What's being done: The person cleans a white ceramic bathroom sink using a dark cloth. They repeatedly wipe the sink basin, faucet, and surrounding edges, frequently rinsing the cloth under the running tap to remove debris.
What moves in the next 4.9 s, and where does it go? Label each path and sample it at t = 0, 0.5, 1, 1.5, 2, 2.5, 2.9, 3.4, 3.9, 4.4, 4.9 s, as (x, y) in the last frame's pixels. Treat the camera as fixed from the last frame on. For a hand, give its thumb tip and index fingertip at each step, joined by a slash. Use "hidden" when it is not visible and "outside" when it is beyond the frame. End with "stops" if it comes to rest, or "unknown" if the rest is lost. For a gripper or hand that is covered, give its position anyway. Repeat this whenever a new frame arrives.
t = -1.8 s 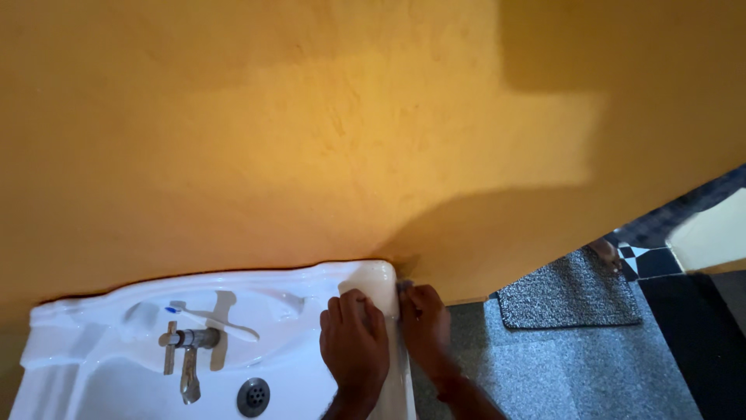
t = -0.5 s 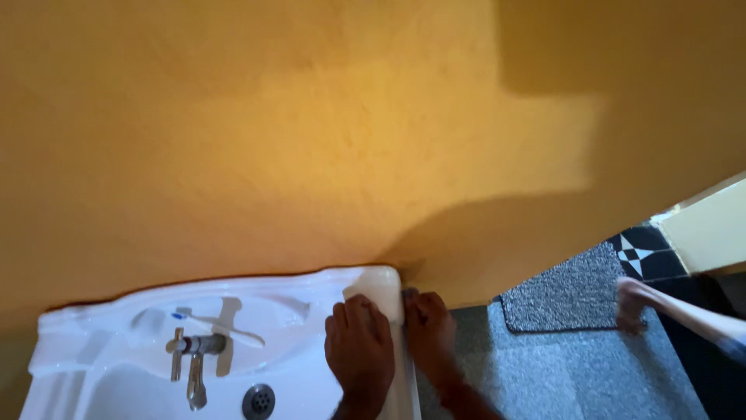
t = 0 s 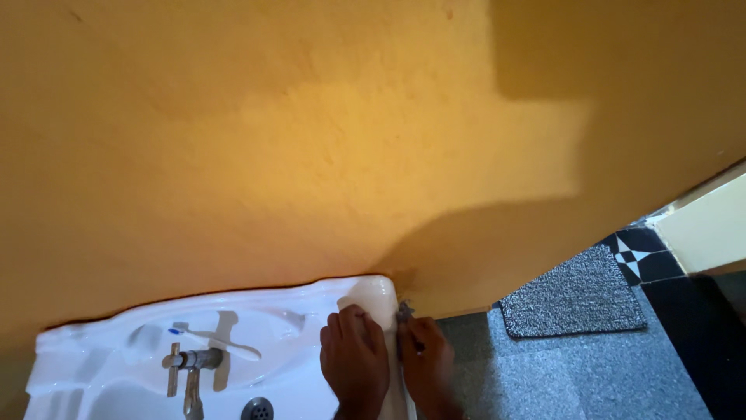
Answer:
dark grey cloth: (404, 313) (403, 288) (399, 287) (400, 289) (403, 287) (403, 283) (404, 288) (402, 283) (396, 281) (379, 282) (395, 282)
left hand: (369, 318)/(361, 311) (368, 319)/(360, 314) (367, 319)/(360, 313) (368, 318)/(359, 310) (369, 320)/(360, 313) (370, 317)/(361, 310) (370, 320)/(360, 313) (367, 320)/(358, 312) (366, 319)/(360, 315) (357, 327)/(349, 314) (355, 326)/(349, 314)
right hand: (404, 323)/(404, 325) (403, 295)/(403, 294) (401, 289)/(402, 295) (399, 289)/(401, 291) (404, 294)/(406, 294) (403, 281)/(403, 281) (402, 290)/(405, 292) (403, 294)/(404, 298) (396, 283)/(398, 279) (376, 294)/(374, 287) (393, 292)/(393, 292)

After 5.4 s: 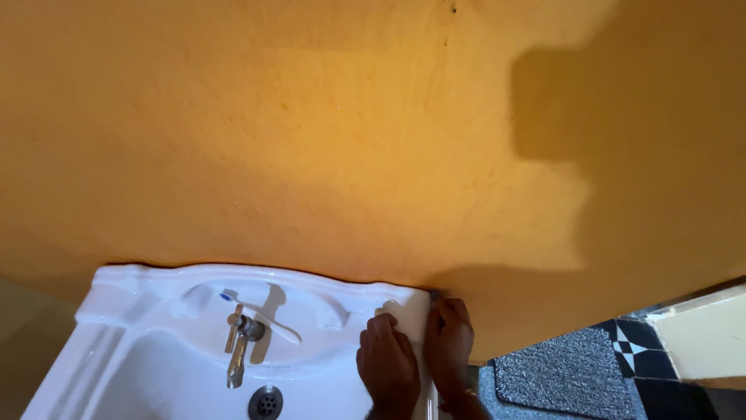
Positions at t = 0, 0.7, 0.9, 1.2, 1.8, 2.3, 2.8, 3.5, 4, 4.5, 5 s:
dark grey cloth: (437, 296) (341, 403) (336, 410) outside outside outside (266, 419) outside outside outside (289, 409)
left hand: (398, 333)/(394, 319) (304, 416)/(297, 407) outside/(280, 407) outside/(263, 408) outside outside (249, 402)/(272, 390) (203, 413)/(237, 394) outside/(274, 388) (231, 416)/(255, 401) (259, 414)/(272, 395)
right hand: (437, 310)/(435, 301) (360, 387)/(355, 365) (357, 390)/(338, 379) outside outside (257, 375)/(279, 345) (254, 320)/(248, 295) (291, 414)/(294, 399) (285, 410)/(288, 399) outside (363, 390)/(357, 390)

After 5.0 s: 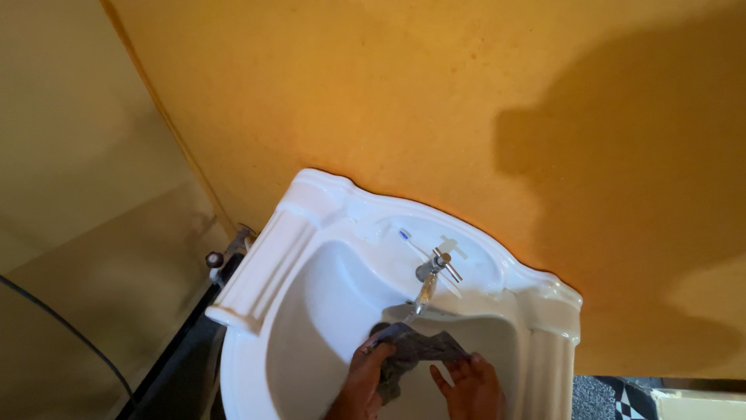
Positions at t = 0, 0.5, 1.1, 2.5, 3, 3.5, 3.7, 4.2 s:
dark grey cloth: (408, 351) (398, 343) (395, 342) hidden (392, 338) (422, 344) (436, 346) (474, 353)
left hand: (392, 346)/(397, 334) (393, 338)/(394, 320) (371, 317)/(389, 316) (388, 320)/(391, 332) (384, 307)/(369, 297) (457, 265)/(427, 257) (451, 270)/(424, 254) (436, 279)/(429, 255)
right hand: (477, 359)/(470, 357) (426, 334)/(420, 330) (409, 345)/(418, 328) (407, 327)/(388, 331) (380, 313)/(370, 319) (374, 328)/(378, 331) (386, 340)/(390, 351) (479, 372)/(481, 341)

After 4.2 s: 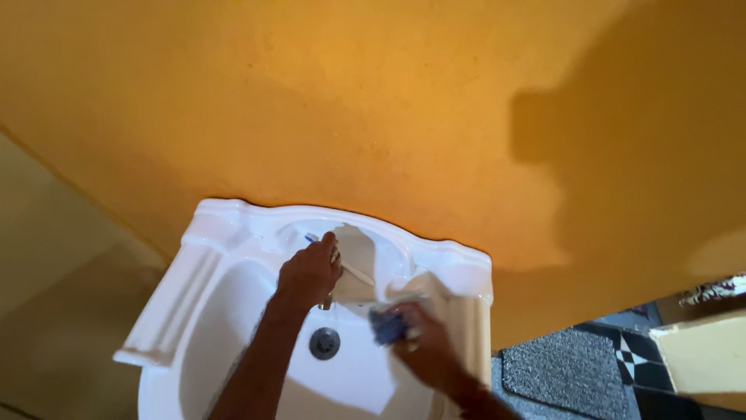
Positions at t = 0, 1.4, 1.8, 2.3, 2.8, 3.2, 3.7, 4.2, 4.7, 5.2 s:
dark grey cloth: (388, 325) (413, 355) (403, 372) (465, 356) (480, 318) (474, 315) (492, 327) (462, 297) (473, 303) (458, 300)
left hand: (340, 265)/(332, 244) (385, 349)/(383, 351) (364, 345)/(361, 346) (459, 329)/(447, 314) (490, 371)/(491, 338) (473, 363)/(461, 333) (468, 370)/(476, 355) (466, 351)/(465, 334) (461, 360)/(463, 340) (472, 364)/(476, 347)
right hand: (396, 342)/(392, 312) (432, 326)/(415, 325) (432, 356)/(427, 353) (481, 344)/(479, 350) (484, 295)/(481, 284) (469, 295)/(460, 278) (499, 309)/(505, 293) (455, 281)/(445, 260) (471, 283)/(471, 267) (464, 303)/(448, 276)

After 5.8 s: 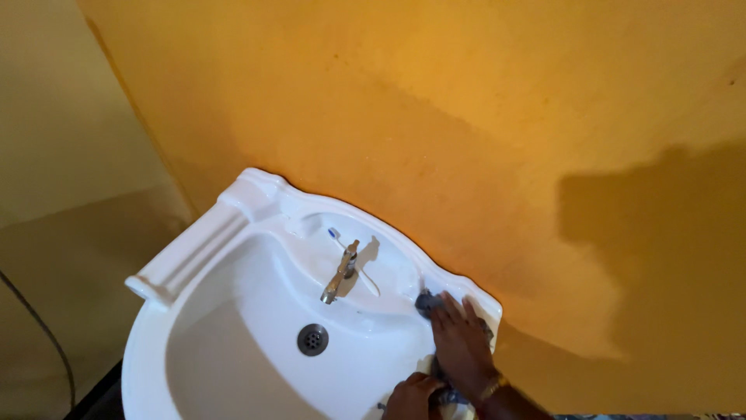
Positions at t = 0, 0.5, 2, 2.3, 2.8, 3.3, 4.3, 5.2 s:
dark grey cloth: (439, 333) (471, 399) (454, 354) (448, 396) (459, 357) (462, 357) (456, 357) (473, 336)
left hand: (433, 408)/(441, 386) (417, 407)/(409, 405) (468, 379)/(467, 342) outside/(461, 382) (457, 377)/(458, 341) (461, 378)/(466, 342) (455, 379)/(462, 344) (472, 362)/(472, 319)
right hand: (440, 335)/(435, 311) (517, 393)/(510, 380) (471, 374)/(492, 356) unknown

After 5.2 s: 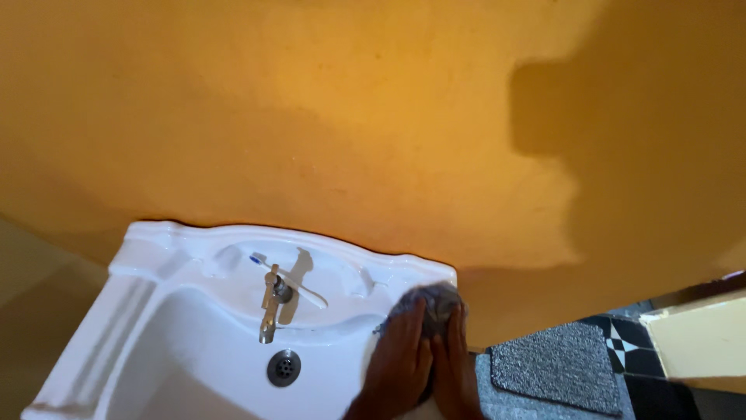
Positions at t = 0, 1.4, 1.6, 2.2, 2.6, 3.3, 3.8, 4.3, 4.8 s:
dark grey cloth: (428, 313) (425, 334) (477, 359) (449, 305) (447, 320) (452, 294) (454, 297) stops
left hand: (429, 344)/(418, 301) (456, 345)/(479, 318) (517, 385)/(527, 350) (438, 316)/(435, 291) (433, 311)/(432, 288) (435, 303)/(434, 275) (439, 304)/(436, 276) (445, 304)/(439, 275) (445, 303)/(441, 274)
right hand: (439, 339)/(457, 308) (477, 371)/(475, 364) (557, 372)/(536, 359) (444, 320)/(447, 304) (442, 323)/(438, 321) (450, 295)/(443, 303) (457, 285)/(455, 288) (463, 286)/(461, 292) (463, 280)/(460, 280)

